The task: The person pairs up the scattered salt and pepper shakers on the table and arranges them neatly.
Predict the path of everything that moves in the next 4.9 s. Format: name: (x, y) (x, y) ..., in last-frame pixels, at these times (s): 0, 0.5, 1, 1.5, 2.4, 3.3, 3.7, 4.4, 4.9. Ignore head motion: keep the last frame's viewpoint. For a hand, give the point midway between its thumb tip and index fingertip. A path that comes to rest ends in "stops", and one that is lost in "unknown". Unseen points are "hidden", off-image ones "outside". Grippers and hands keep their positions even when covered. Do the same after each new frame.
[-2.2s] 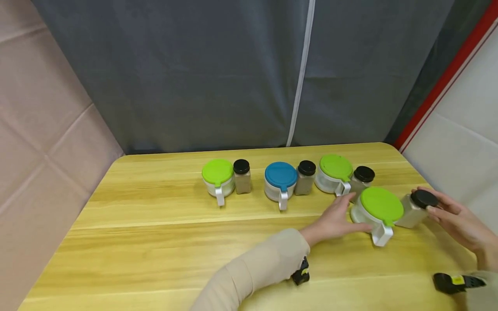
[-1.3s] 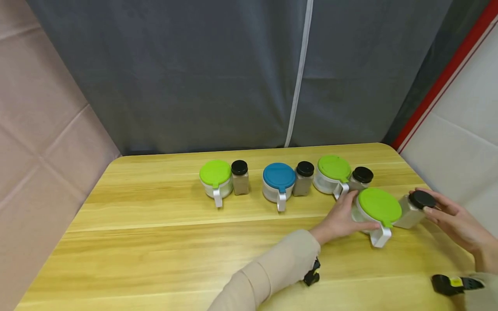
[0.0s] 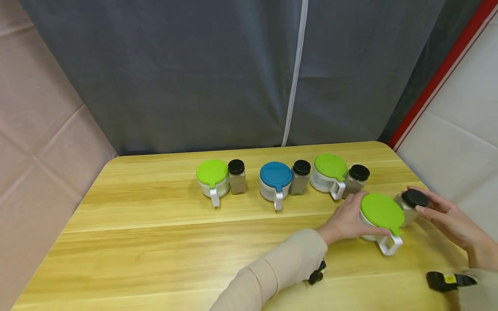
white seasoning pot with green lid: (379, 217) (377, 221) (373, 226) (368, 238) (330, 244) (289, 247) (272, 250) (236, 243) (215, 240)
clear shaker with black cap: (409, 206) (409, 208) (407, 207) (407, 208) (394, 213) (363, 225) (344, 231) (317, 231) (299, 230)
left hand: (381, 213) (379, 216) (374, 220) (369, 231) (330, 240) (288, 243) (270, 246) (233, 240) (211, 236)
right hand: (417, 199) (415, 199) (415, 197) (419, 194) (403, 202) (371, 216) (350, 222) (322, 223) (303, 221)

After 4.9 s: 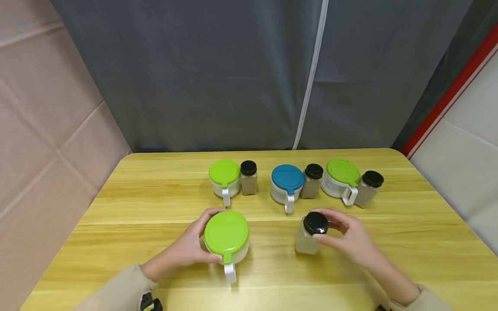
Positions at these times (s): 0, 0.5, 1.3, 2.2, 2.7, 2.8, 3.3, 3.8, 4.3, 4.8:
white seasoning pot with green lid: (227, 238) (215, 235) (214, 227) (216, 225) stops
clear shaker with black cap: (311, 233) (292, 232) (262, 227) (247, 225) stops
left hand: (223, 235) (211, 232) (211, 225) (212, 223) (212, 220) unknown
right hand: (315, 224) (292, 224) (259, 219) (243, 218) (242, 216) (241, 215) (241, 215) (241, 215) (252, 213) (280, 210)

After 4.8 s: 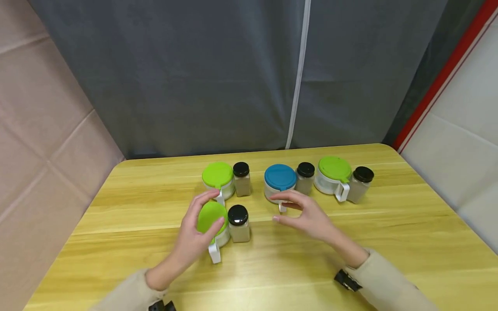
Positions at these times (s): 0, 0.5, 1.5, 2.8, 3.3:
left hand: (221, 207) (250, 223) (296, 231) (321, 212) (329, 197)
right hand: (272, 209) (300, 204) (349, 200) (377, 187) (378, 182)

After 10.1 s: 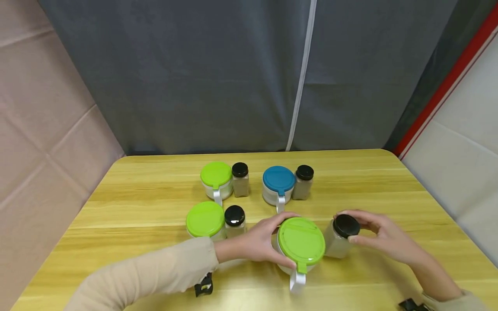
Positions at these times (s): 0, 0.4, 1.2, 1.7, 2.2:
white seasoning pot with green lid: (300, 245) (291, 244) (289, 237) (288, 232) (284, 227)
clear shaker with black cap: (341, 236) (330, 238) (320, 234) (319, 228) (314, 224)
left hand: (299, 241) (290, 240) (289, 234) (286, 227) (280, 223)
right hand: (346, 227) (334, 229) (322, 225) (321, 220) (315, 216)

